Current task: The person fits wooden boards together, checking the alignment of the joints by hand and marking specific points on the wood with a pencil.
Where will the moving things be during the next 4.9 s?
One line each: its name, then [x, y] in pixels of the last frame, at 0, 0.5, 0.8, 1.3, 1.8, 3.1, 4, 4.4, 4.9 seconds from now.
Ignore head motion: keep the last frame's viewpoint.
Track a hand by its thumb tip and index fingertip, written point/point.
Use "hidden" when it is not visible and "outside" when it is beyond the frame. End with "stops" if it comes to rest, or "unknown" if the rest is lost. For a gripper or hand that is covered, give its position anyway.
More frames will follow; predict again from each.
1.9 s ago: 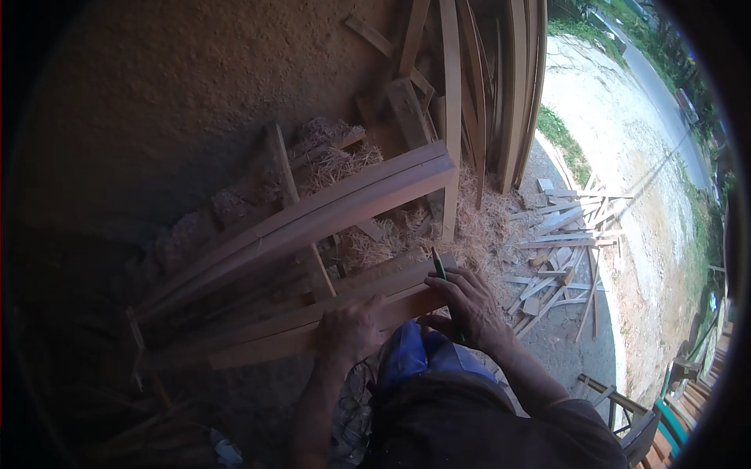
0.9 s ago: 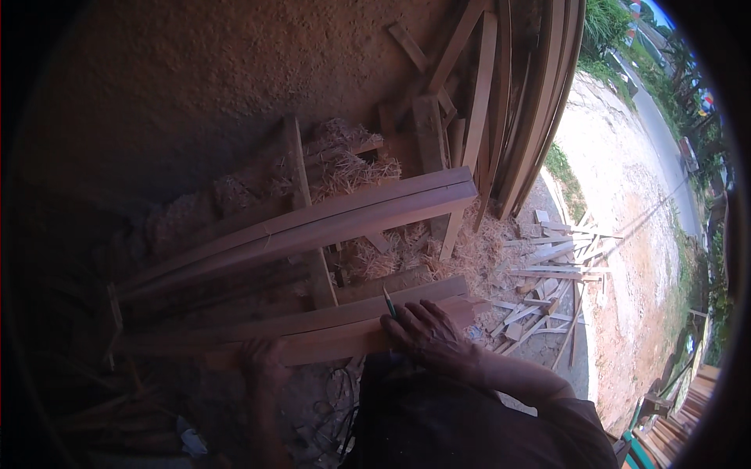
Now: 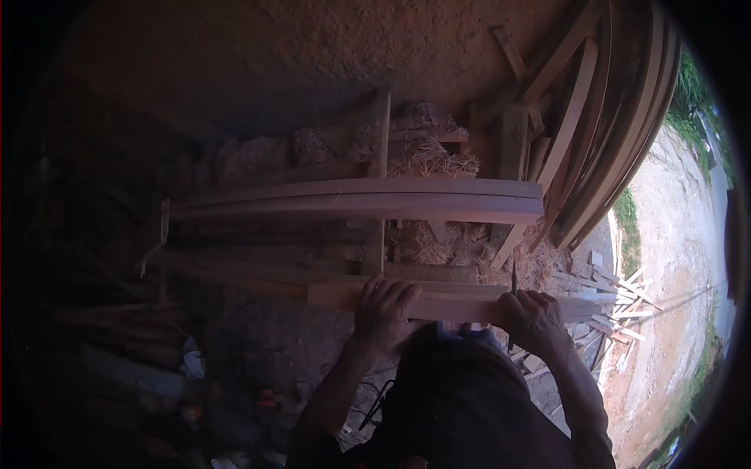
wide wooden board with tenon ends: [458, 306] [487, 301] [496, 300] [528, 295] [531, 295] [539, 294] [525, 271] [531, 292] [386, 237]
green pencil: [514, 293] [565, 289] [580, 284] [606, 287] [608, 289] [619, 286] [614, 288] [604, 292] [541, 283]
left hand: [427, 320]/[416, 289] [384, 307]/[378, 265] [387, 305]/[382, 268] [403, 289]/[411, 272] [413, 290]/[415, 271] [422, 300]/[432, 281] [406, 241]/[402, 222] [389, 276]/[385, 262] [287, 277]/[295, 225]
right hand: [499, 323]/[508, 305] [548, 314]/[558, 299] [562, 313]/[574, 299] [589, 306]/[598, 299] [591, 307]/[600, 299] [606, 298]/[615, 293] [588, 315]/[605, 296] [582, 313]/[596, 293] [504, 315]/[514, 270]

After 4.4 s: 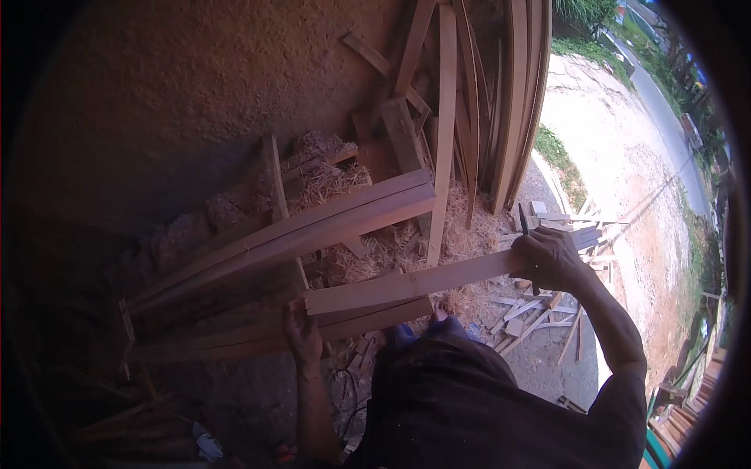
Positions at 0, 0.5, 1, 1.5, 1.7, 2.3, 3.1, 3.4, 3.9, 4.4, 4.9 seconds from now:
wide wooden board with tenon ends: [446, 277] [260, 282] [249, 175] [305, 212] [323, 236] [347, 268] [276, 262] [288, 291] [295, 317] [300, 325] [310, 325]
green pencil: [528, 246] [429, 271] [417, 307] [420, 270] hidden hidden [171, 297] [255, 284] [275, 303] [283, 307] [442, 287]
left hand: [310, 308]/[303, 297] [205, 338]/[201, 293] [308, 311]/[275, 280] [280, 227]/[283, 203] [269, 202]/[284, 183] [264, 194]/[292, 178] [244, 261]/[265, 243] [289, 309]/[282, 292] [265, 332]/[275, 318] [276, 343]/[253, 336] [283, 343]/[277, 325]
right hand: [513, 275]/[519, 251] [400, 315]/[397, 268] [372, 320]/[379, 279] [374, 278]/[374, 255] [371, 247]/[366, 242] [336, 236]/[333, 189] [189, 318]/[169, 300] [265, 315]/[255, 296] [290, 333]/[274, 315] [298, 338]/[284, 318] [429, 301]/[425, 278]

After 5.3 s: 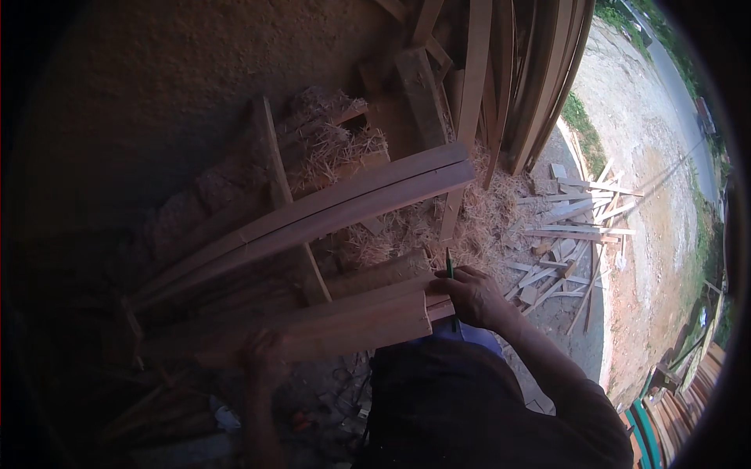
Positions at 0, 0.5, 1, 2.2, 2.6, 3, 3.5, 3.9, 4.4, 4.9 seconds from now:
green pencil: [451, 284] [450, 284] [457, 287] [460, 294] [457, 292] [458, 291] [460, 292] [460, 293] [460, 291] [504, 273]
left hand: [291, 361]/[287, 340] [284, 361]/[283, 341] [280, 361]/[282, 340] [283, 360]/[285, 341] [294, 362]/[292, 337] [287, 360]/[280, 339] [280, 363]/[277, 345] [282, 363]/[277, 344] [295, 359]/[293, 337] [324, 355]/[320, 331]
right hand: [449, 300]/[435, 287] [448, 301]/[435, 289] [450, 299]/[441, 290] [451, 307]/[442, 291] [454, 300]/[439, 289] [450, 304]/[436, 290] [454, 303]/[440, 290] [454, 304]/[439, 290] [455, 304]/[439, 287] [488, 267]/[471, 265]

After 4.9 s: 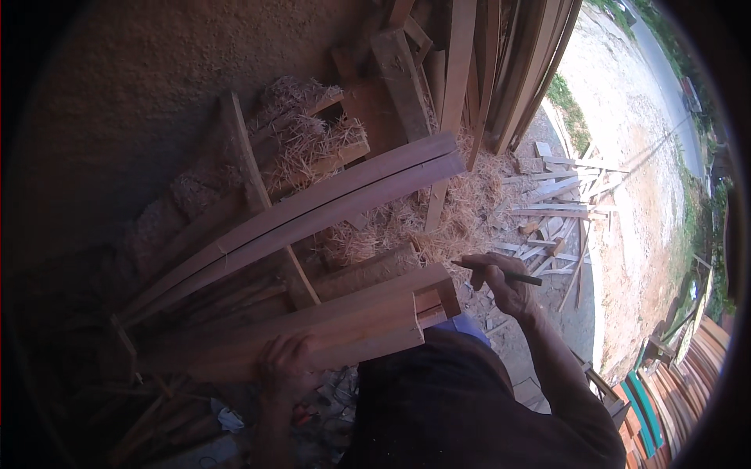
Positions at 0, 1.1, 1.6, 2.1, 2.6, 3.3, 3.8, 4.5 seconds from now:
green pencil: [499, 272] [447, 284] [445, 285] [449, 282] [444, 293] [443, 292] [472, 270] [450, 285]
left hand: [317, 362]/[311, 340] [320, 366]/[315, 341] [318, 365]/[314, 341] [315, 366]/[312, 341] [315, 364]/[312, 340] [300, 367]/[299, 347] stops
right hand: [482, 268]/[464, 263] [428, 294]/[421, 289] [427, 296]/[423, 292] [441, 303]/[426, 287] [438, 308]/[427, 294] [438, 308]/[428, 295] [453, 284]/[441, 276] [441, 299]/[428, 296]

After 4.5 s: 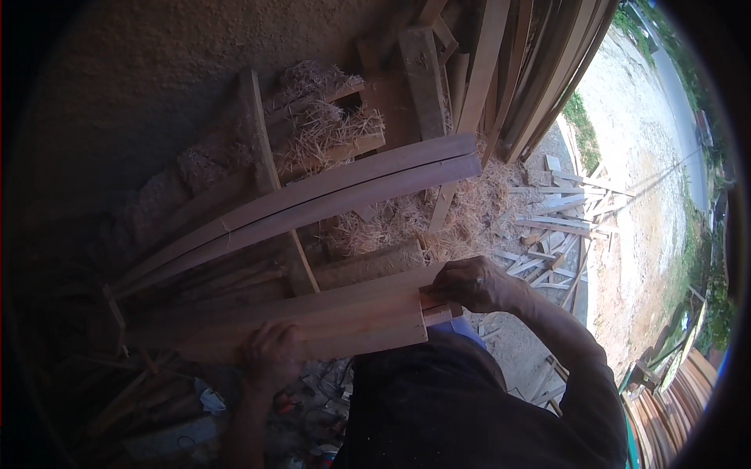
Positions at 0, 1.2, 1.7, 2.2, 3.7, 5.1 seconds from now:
wide wooden board with tenon ends: [319, 334] [322, 320] [319, 324] [315, 326] [304, 343] [213, 345]
green pencil: [455, 285] [495, 313] [465, 305] [460, 301] hidden [351, 360]
left hand: [298, 353]/[295, 332] [297, 337]/[294, 322] [307, 335]/[295, 325] [312, 337]/[296, 324] [288, 353]/[290, 333] [251, 411]/[232, 352]
right hand: [445, 298]/[432, 294] [479, 313]/[479, 302] [457, 315]/[454, 307] [455, 313]/[456, 308] [351, 346]/[350, 326] [318, 381]/[323, 330]

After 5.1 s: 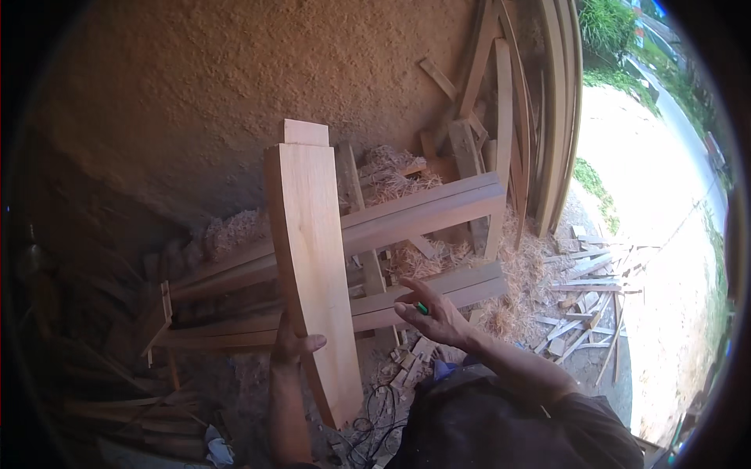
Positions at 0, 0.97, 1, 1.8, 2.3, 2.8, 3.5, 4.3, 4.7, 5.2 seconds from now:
wide wooden board with tenon ends: [315, 270] [394, 308] [395, 308] [386, 309] [388, 311] [392, 310] [386, 316] [378, 309] stops
green pencil: [421, 308] [500, 293] [500, 293] [488, 297] [488, 302] [488, 303] [488, 306] hidden hidden hidden
left hand: [322, 341]/[322, 291] [372, 336]/[382, 295] [374, 336]/[384, 296] [369, 330]/[379, 294] [371, 332]/[384, 296] [384, 332]/[392, 294] [423, 323]/[429, 288] [438, 305]/[444, 283] stops
right hand: [394, 316]/[399, 291] [488, 298]/[494, 268] [488, 299]/[491, 271] [478, 303]/[488, 281] [478, 305]/[491, 284] [480, 306]/[490, 283] [482, 309]/[488, 287] [490, 300]/[496, 283] stops

